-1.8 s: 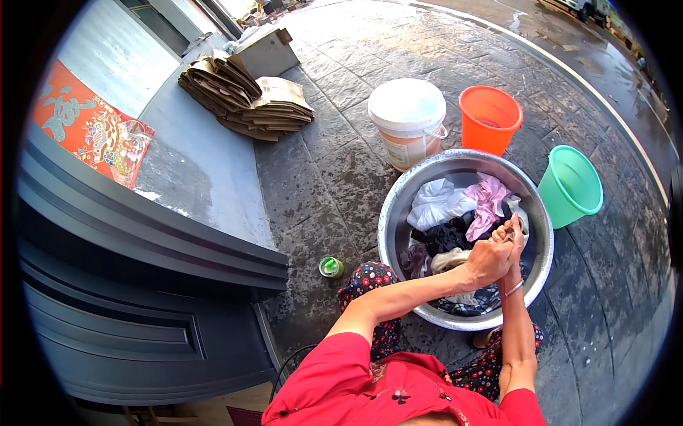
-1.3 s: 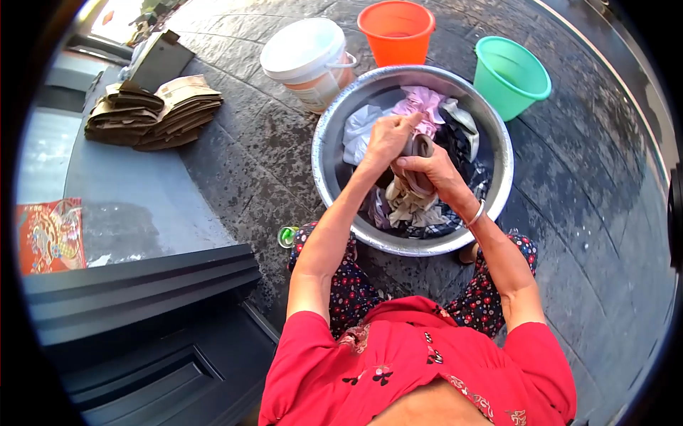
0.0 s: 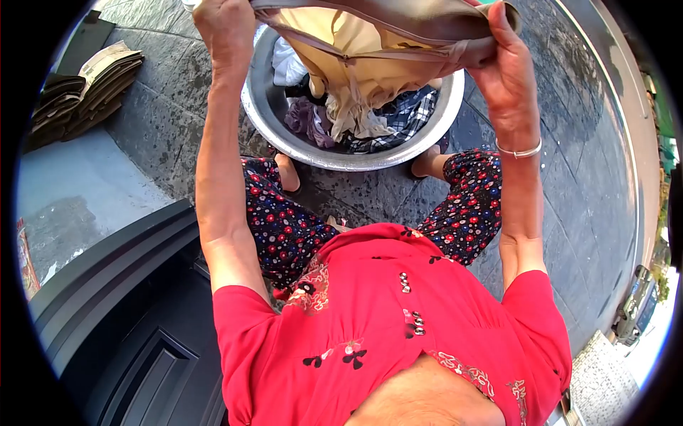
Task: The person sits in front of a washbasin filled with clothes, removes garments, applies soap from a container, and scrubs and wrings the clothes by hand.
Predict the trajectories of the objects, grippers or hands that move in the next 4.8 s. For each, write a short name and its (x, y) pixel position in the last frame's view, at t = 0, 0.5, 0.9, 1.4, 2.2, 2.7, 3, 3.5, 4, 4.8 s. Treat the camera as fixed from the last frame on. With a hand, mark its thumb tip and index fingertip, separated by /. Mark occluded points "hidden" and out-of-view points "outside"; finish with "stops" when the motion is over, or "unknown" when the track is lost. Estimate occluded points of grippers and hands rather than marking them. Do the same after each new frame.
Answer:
beige garment: (363, 59) (388, 107) (402, 108) (377, 98) (397, 107) (395, 102) (407, 45) (396, 51) (405, 93) (401, 108)
left hand: outside (387, 3)/outside (358, 105)/(362, 99) (324, 34)/(327, 29) (371, 134)/(370, 135) (400, 122)/(399, 128) (334, 34)/(337, 35) (347, 63)/(347, 68) (393, 137)/(390, 138) (375, 129)/(379, 133)
right hand: (504, 10)/(471, 1) (367, 103)/(371, 86) (383, 107)/(392, 78) (393, 107)/(402, 87) (429, 109)/(438, 97) (430, 97)/(438, 86) (434, 56)/(435, 36) (425, 57)/(430, 39) (435, 89)/(451, 97) (439, 97)/(443, 89)

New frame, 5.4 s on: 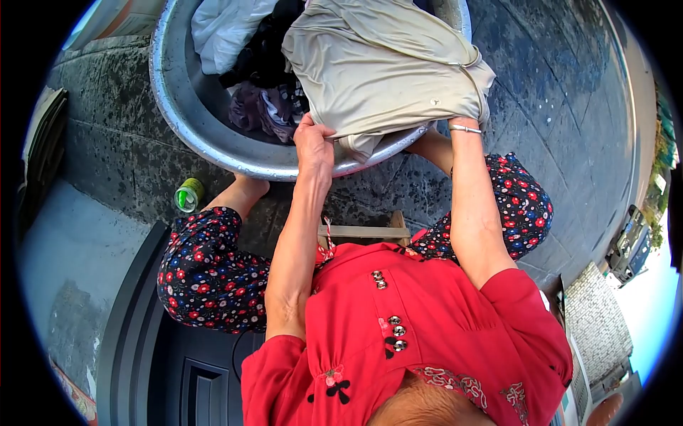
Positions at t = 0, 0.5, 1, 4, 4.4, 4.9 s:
beige garment: (382, 69) (388, 3) (337, 22) (344, 60) (338, 63) (351, 78)
left hand: (329, 130)/(325, 107) outside (198, 66)/(195, 64) (402, 129)/(399, 117) (380, 131)/(380, 124) (381, 169)/(388, 164)
right hand: (444, 68)/(453, 56) (485, 5)/outside (440, 34)/(451, 15) (452, 76)/(432, 58) (451, 61)/(434, 46) (467, 71)/(433, 48)

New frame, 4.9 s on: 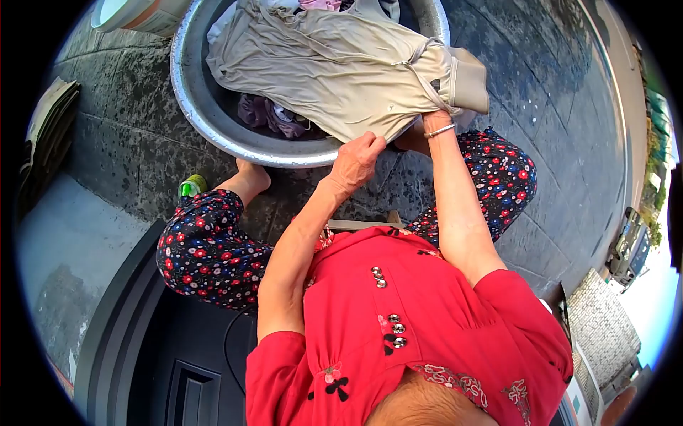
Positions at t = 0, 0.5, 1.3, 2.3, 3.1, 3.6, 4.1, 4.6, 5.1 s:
beige garment: (347, 69) (341, 34) hidden hidden hidden hidden hidden (305, 64) (299, 68)
green scrub brush: (186, 190) (186, 190) (182, 188) (188, 213) stops
left hand: (374, 150)/(380, 145) (122, 166)/(120, 159) (177, 193)/(176, 193) (188, 225)/(190, 221) (181, 189)/(182, 189) (185, 178)/(189, 180) (189, 183)/(188, 180) (193, 182)/(193, 184) (199, 192)/(199, 192)
right hand: (442, 58)/(414, 43) (461, 37)/(458, 18) unknown

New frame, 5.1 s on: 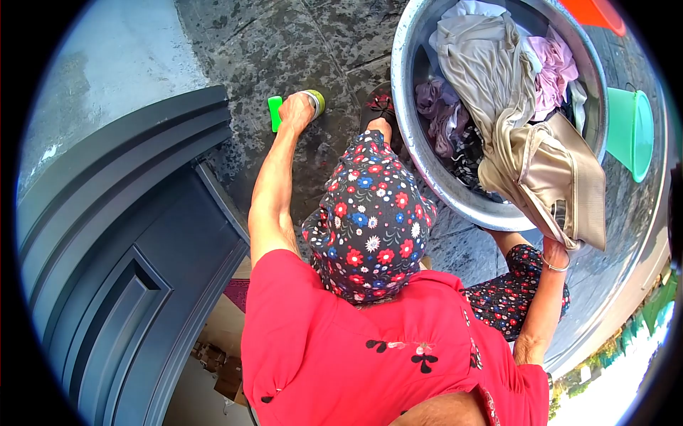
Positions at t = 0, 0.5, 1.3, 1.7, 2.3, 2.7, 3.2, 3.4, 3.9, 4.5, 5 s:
beige garment: (512, 130) (538, 146) (582, 212) (591, 214) (588, 191) (592, 206) (596, 200) (570, 207) (573, 229) (559, 219) (566, 229)
white soap bar: hidden (301, 96) (632, 250) (632, 246) (631, 241) (623, 257) (628, 261) hidden hidden hidden hidden
left hand: (306, 105)/(302, 104) (290, 99)/(295, 94) (623, 239)/(632, 221) (629, 225)/(632, 213) (624, 231)/(630, 212) (616, 248)/(629, 224) (617, 255)/(631, 239) (622, 212)/(627, 197) (625, 210)/(632, 191) (625, 203)/(617, 197) (610, 192)/(612, 188)
right hand: (549, 215)/(557, 205) (558, 206)/(583, 198) (598, 211)/(604, 181) (599, 213)/(610, 183) (576, 242)/(611, 224) (564, 255)/(608, 219) (575, 236)/(612, 227) (593, 201)/(592, 171) (584, 222)/(602, 194) (619, 212)/(613, 193) (629, 226)/(621, 206)

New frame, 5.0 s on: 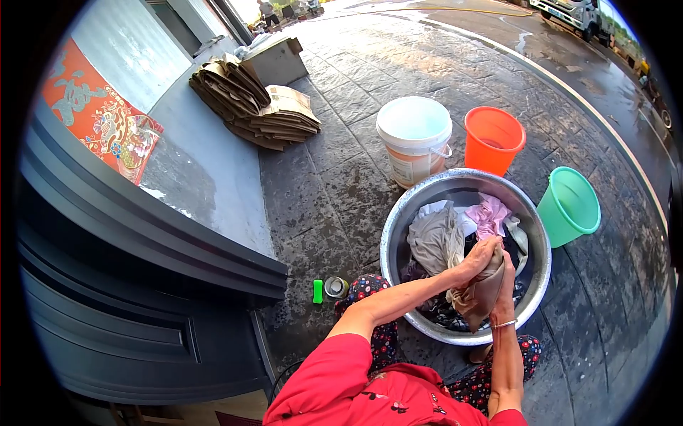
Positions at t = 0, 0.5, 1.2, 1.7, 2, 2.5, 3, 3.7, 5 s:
beige garment: (473, 285) (488, 262) (473, 266) (473, 256) (478, 258) (493, 273) (483, 271) (499, 280) (508, 263)
left hand: (494, 247)/(500, 245) (505, 228)/(503, 229) (505, 242)/(497, 246) (516, 262)/(508, 264) (521, 273)/(511, 275) (516, 255)/(508, 256) (501, 217)/(500, 214) (509, 236)/(501, 242) (512, 219)/(509, 223)
right hand: (508, 247)/(494, 244) (521, 242)/(508, 238) (501, 252)/(489, 253) (513, 251)/(502, 257) (510, 249)/(501, 253) (522, 248)/(508, 250) (491, 283)/(497, 276) (529, 253)/(518, 252) (528, 247)/(519, 243)

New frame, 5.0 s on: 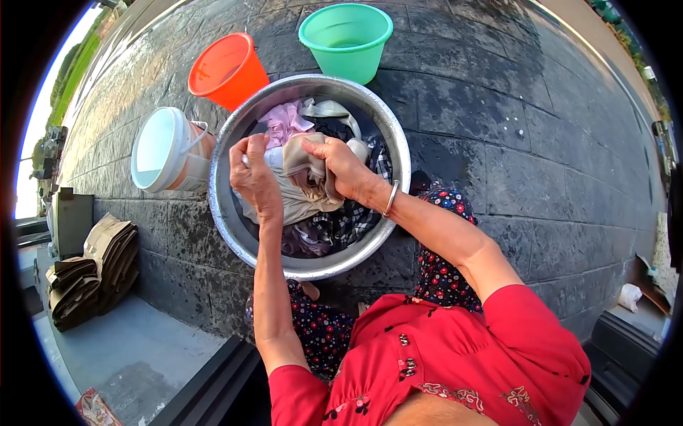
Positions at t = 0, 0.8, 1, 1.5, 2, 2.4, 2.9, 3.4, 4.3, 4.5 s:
beige garment: (304, 176) (297, 190) (306, 185) (271, 207) (286, 216) (269, 209) (296, 212) (275, 216) (286, 207) (298, 204)
left hand: (256, 142)/(262, 145) (272, 140)/(281, 151) (290, 146)/(294, 157) (292, 143)/(292, 157) (259, 148)/(267, 159) (218, 157)/(224, 166) (277, 146)/(278, 152) (323, 163)/(317, 176) (240, 145)/(254, 145) (277, 149)/(291, 153)
right hand: (306, 138)/(295, 145) (289, 155)/(284, 169) (304, 122)/(303, 143) (291, 156)/(293, 172) (282, 168)/(276, 178) (280, 211)/(288, 204) (287, 159)/(281, 168) (309, 165)/(298, 168) (280, 165)/(275, 165) (284, 159)/(277, 165)

